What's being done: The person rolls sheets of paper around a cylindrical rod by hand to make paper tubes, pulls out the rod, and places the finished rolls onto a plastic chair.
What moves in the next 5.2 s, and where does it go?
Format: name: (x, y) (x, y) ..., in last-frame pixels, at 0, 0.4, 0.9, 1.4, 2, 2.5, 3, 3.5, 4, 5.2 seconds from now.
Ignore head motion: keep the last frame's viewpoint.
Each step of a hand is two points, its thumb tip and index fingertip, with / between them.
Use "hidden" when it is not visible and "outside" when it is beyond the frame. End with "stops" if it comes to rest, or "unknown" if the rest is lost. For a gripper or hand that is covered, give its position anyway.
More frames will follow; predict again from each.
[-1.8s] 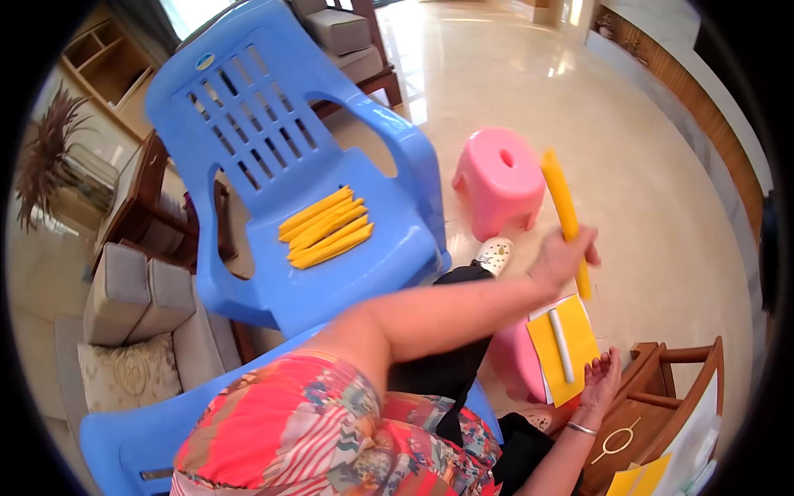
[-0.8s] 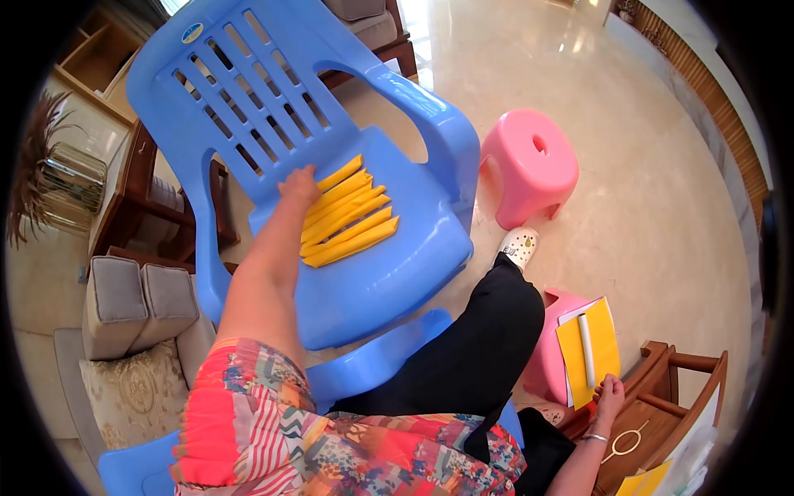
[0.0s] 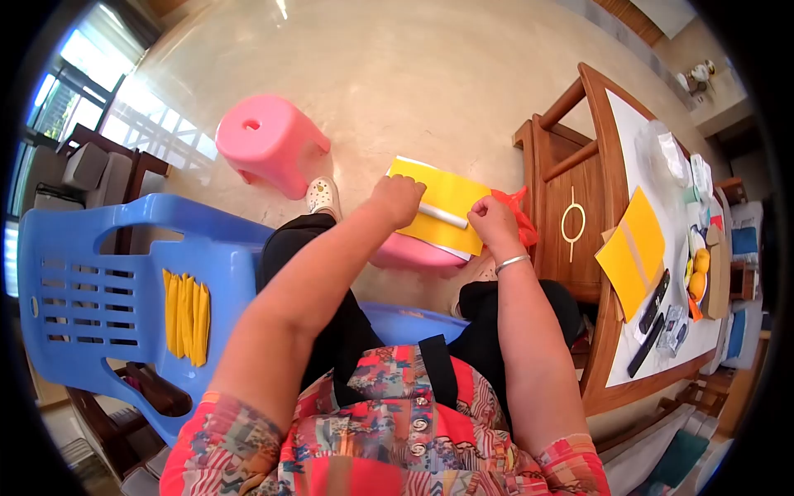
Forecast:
white cylindrical rod: (433, 212) (429, 199) (404, 119) (390, 131) (379, 116) (370, 115) (382, 112) (385, 117) (412, 163) (410, 211)
left hand: (409, 203)/(415, 191) (409, 200)/(410, 193) (392, 143)/(384, 131) (383, 150)/(377, 141) (372, 133)/(365, 129) (364, 132)/(356, 127) (372, 132)/(365, 127) (375, 135)/(368, 129) (396, 174)/(395, 166) (387, 210)/(389, 203)
right hand: (473, 214)/(476, 213) (468, 218)/(473, 221) (438, 240)/(439, 218) (435, 242)/(437, 227) outside (412, 217)/(424, 224) (412, 234)/(415, 221) (415, 221)/(420, 222) (420, 228)/(421, 225) (425, 215)/(429, 214)

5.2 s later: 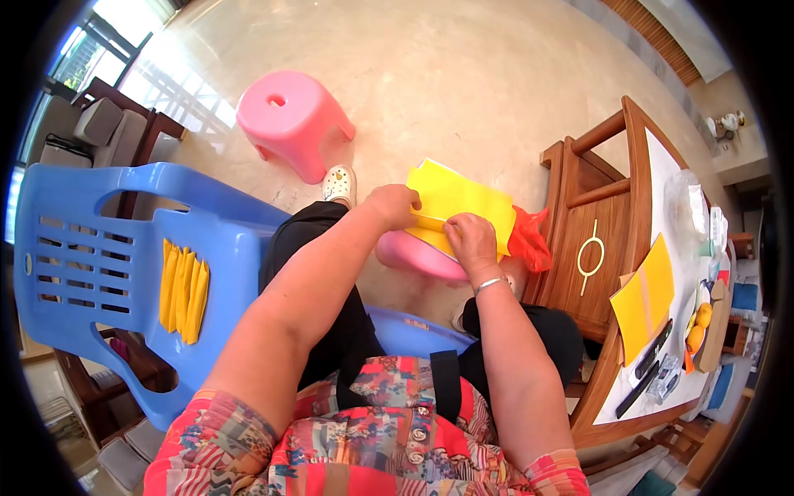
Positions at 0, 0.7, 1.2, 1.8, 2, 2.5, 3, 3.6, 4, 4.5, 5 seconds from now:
left hand: (410, 215)/(413, 208) (407, 209)/(404, 209) (415, 220)/(420, 218) (419, 224)/(420, 224) (419, 225)/(420, 225) (418, 222)/(419, 223) (420, 219)/(422, 218) (421, 214)/(421, 213) (424, 204)/(425, 205) (428, 202)/(430, 203) (427, 193)/(433, 188)
right hand: (448, 228)/(453, 226) (482, 225)/(484, 223) (483, 225)/(484, 223) (479, 219)/(483, 211) (458, 243)/(459, 233) (457, 247)/(458, 238) (460, 242)/(462, 233) (462, 240)/(466, 228) (470, 225)/(472, 218) (465, 219)/(466, 212) (469, 226)/(473, 213)

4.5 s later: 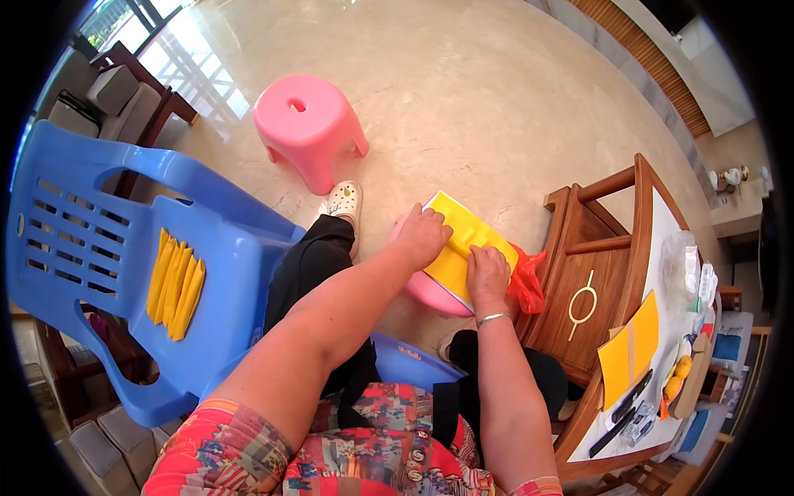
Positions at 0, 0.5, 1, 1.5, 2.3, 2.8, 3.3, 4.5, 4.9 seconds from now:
yellow paper sheet: (466, 242) (469, 246) (473, 263) (483, 264) (482, 268) (486, 258) (484, 270) (478, 268) (474, 269)
left hand: (438, 238)/(439, 238) (439, 229)/(444, 224) (450, 234)/(446, 226) (461, 209)/(458, 209) (458, 206)/(466, 196) (467, 220)/(475, 184) (465, 283)/(455, 261) (455, 272)/(449, 254) (447, 265)/(442, 250)
right hand: (471, 258)/(473, 251) (474, 265)/(479, 253) (483, 285)/(484, 269) (490, 280)/(492, 264) (493, 283)/(481, 275) (490, 280)/(502, 267) (491, 280)/(499, 271) (483, 284)/(495, 274) (480, 290)/(492, 286)

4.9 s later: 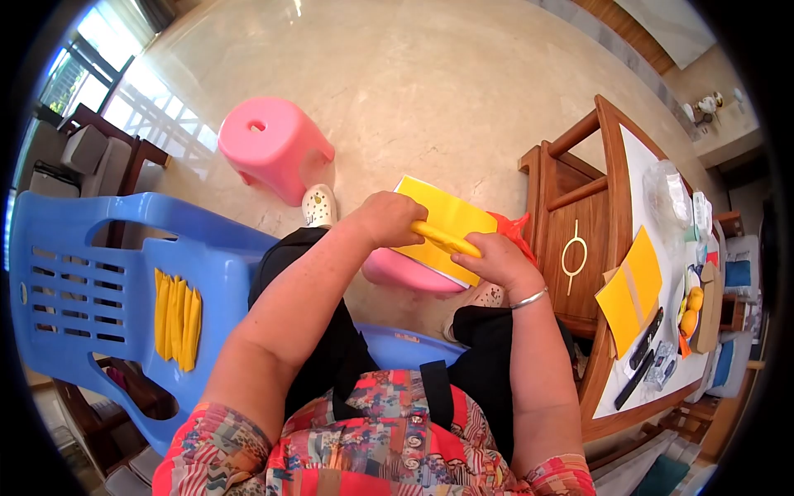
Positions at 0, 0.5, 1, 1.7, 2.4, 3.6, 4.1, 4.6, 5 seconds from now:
white cylindrical rod: hidden hidden hidden hidden (450, 214) (432, 198) (383, 167) (433, 233) (434, 234)
yellow paper sheet: (447, 239) (446, 249) (449, 253) (445, 254) (457, 236) (462, 238) (517, 221) (512, 202) (508, 202)
left hand: (418, 241)/(411, 228) (416, 254)/(417, 239) (415, 247)/(410, 241) (422, 243)/(419, 241) (419, 162)/(421, 168) (401, 159)/(404, 168) (331, 149)/(340, 158) (398, 204)/(392, 209) (401, 205)/(385, 202)
right hand: (457, 259)/(470, 253) (455, 268)/(465, 259) (455, 273)/(460, 271) (436, 269)/(444, 267) (437, 234)/(442, 234) (446, 251)/(451, 248) (499, 217)/(502, 215) (487, 203)/(497, 201) (484, 205)/(494, 201)

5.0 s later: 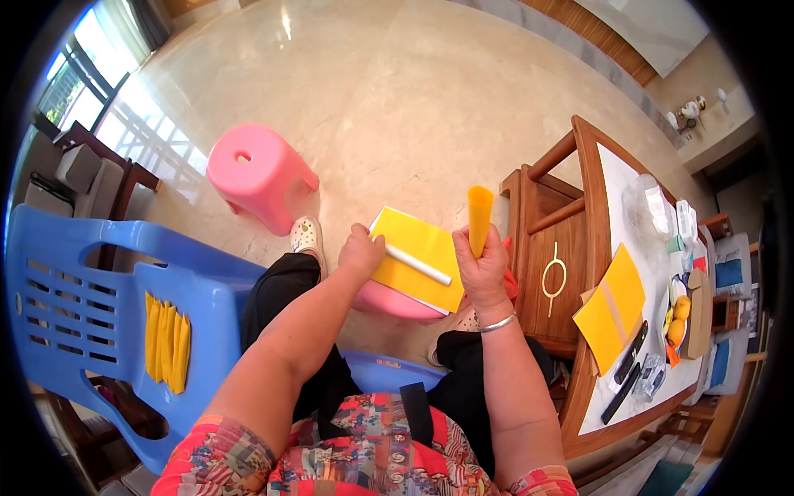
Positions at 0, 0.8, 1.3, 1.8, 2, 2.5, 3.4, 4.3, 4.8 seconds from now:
yellow paper sheet: (478, 233) (439, 241) (507, 237) (491, 229) (498, 220) (406, 235) (403, 273) (452, 231) (438, 234)
left hand: (379, 236)/(365, 233) (410, 215)/(418, 182) (393, 222)/(419, 234) (401, 222)/(436, 231) (403, 207)/(418, 215) (421, 204)/(396, 188) (435, 260)/(438, 250) (434, 235)/(448, 210) (430, 237)/(431, 217)
right hand: (454, 236)/(464, 232) (423, 245)/(432, 239) (525, 209)/(518, 220) (489, 204)/(486, 210) (477, 208)/(479, 215) (410, 251)/(416, 236) (374, 302)/(376, 298) (423, 241)/(425, 230) (417, 244)/(420, 233)

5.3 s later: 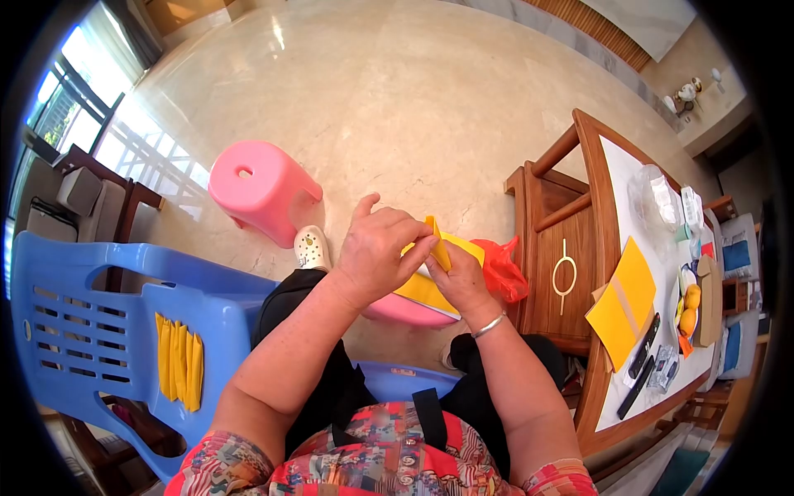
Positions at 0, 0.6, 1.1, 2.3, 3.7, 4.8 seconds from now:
yellow paper sheet: (438, 247) (434, 247) (418, 195) (474, 256) (443, 265) (463, 250)
left hand: (427, 240)/(422, 235) (423, 240)/(418, 236) (334, 174)/(339, 182) (431, 247)/(446, 227) (434, 269)/(429, 263) (441, 261)/(459, 244)
right hand: (424, 256)/(428, 245) (425, 260)/(429, 249) (479, 234)/(480, 229) (436, 268)/(451, 259) (417, 277)/(424, 269) (431, 256)/(435, 248)

